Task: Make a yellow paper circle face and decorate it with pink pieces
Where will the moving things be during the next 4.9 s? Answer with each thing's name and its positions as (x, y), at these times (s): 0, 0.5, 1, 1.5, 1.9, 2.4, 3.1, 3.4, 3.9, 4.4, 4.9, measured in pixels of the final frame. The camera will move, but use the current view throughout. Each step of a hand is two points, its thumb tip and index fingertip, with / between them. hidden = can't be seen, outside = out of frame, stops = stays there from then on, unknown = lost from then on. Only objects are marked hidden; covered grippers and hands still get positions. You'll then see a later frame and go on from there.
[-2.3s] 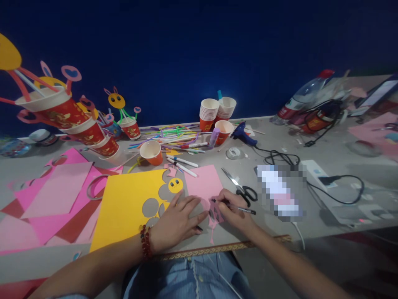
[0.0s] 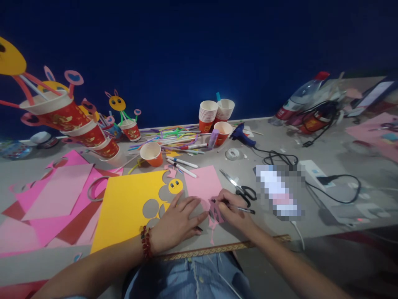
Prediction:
black marker pen: (234, 206) (235, 206) (234, 206) (236, 208) (237, 208) (237, 209) (238, 210) (238, 209) (238, 207) (241, 206) (238, 228)
right hand: (220, 201)/(221, 208) (220, 201)/(223, 208) (220, 201)/(221, 207) (221, 202)/(225, 209) (222, 203)/(225, 210) (222, 204)/(227, 212) (221, 207)/(227, 214) (222, 207)/(226, 214) (223, 203)/(226, 208) (223, 198)/(223, 198) (214, 219)/(214, 220)

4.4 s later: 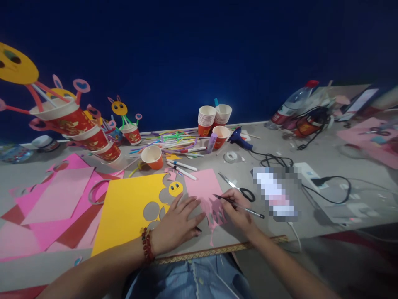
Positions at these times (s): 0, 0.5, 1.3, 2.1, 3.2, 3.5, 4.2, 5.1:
black marker pen: (239, 207) (236, 225) (218, 239) (185, 162) (193, 159) stops
white marker with blue tip: (187, 166) (187, 166) (187, 166) (187, 166) (221, 196) (219, 203) (239, 203) (224, 206)
left hand: (199, 233)/(205, 215) (193, 218)/(192, 219) (202, 254)/(189, 247) (188, 168)/(187, 168) (212, 208)/(217, 198) (199, 213)/(199, 211) (196, 232)/(191, 231) (198, 228)/(205, 215)
right hand: (222, 199)/(222, 200) (213, 219)/(214, 221) (207, 223)/(204, 241) (215, 176)/(209, 189) (227, 194)/(219, 197) (218, 200)/(217, 208) (228, 203)/(230, 205) (213, 206)/(215, 210)

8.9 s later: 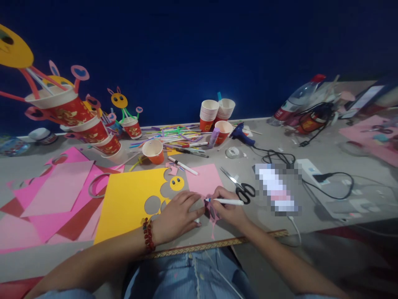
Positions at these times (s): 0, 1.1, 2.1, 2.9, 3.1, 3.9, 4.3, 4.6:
right hand: (214, 201)/(216, 204) (215, 203)/(218, 207) (217, 199)/(220, 203) (222, 199)/(223, 203) (222, 199)/(222, 203) (221, 200)/(223, 204) (221, 201)/(224, 206) (222, 202)/(226, 207)

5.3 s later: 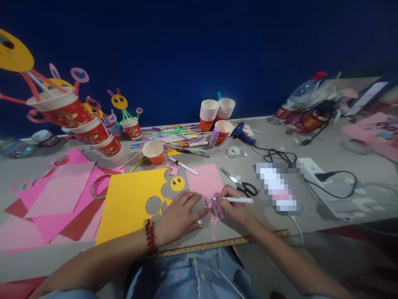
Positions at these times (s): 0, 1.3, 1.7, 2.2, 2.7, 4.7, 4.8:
white marker with blue tip: (233, 199) (234, 201) (236, 200) (235, 200) (239, 200) outside (250, 294)
left hand: (202, 226)/(210, 209) (201, 225)/(210, 210) (201, 226)/(209, 210) (201, 226)/(209, 210) (201, 224)/(209, 210) (214, 283)/(204, 255) (212, 265)/(200, 247)
right hand: (222, 199)/(224, 203) (223, 201)/(226, 206) (222, 201)/(226, 205) (222, 200)/(226, 204) (224, 197)/(225, 199) (213, 264)/(182, 237) (206, 248)/(182, 224)

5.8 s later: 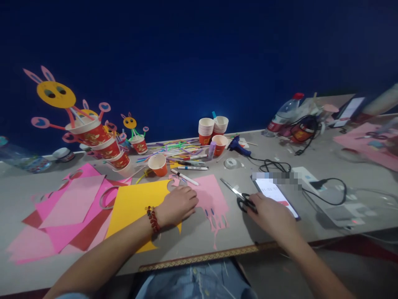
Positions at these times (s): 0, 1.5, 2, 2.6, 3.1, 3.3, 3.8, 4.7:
small light pink paper sheet with cut edge: (209, 196) (207, 195) (196, 193) (173, 178) (177, 183) (182, 185) (179, 187) (179, 187)
black-handled scissors: (241, 197) (247, 200) (241, 195) (214, 235) (206, 231) (204, 227) (202, 224) (202, 222)
left hand: (196, 209)/(194, 205) (165, 186)/(178, 175) (191, 203)/(195, 194) (175, 192)/(178, 191) (177, 195)/(179, 192) (183, 199)/(185, 197) stops
right hand: (250, 206)/(252, 206) (225, 198)/(234, 192) (216, 197)/(224, 188) (212, 253)/(216, 249) (203, 242)/(204, 239) (200, 237)/(202, 236) (198, 229)/(199, 233) (198, 227)/(201, 232)

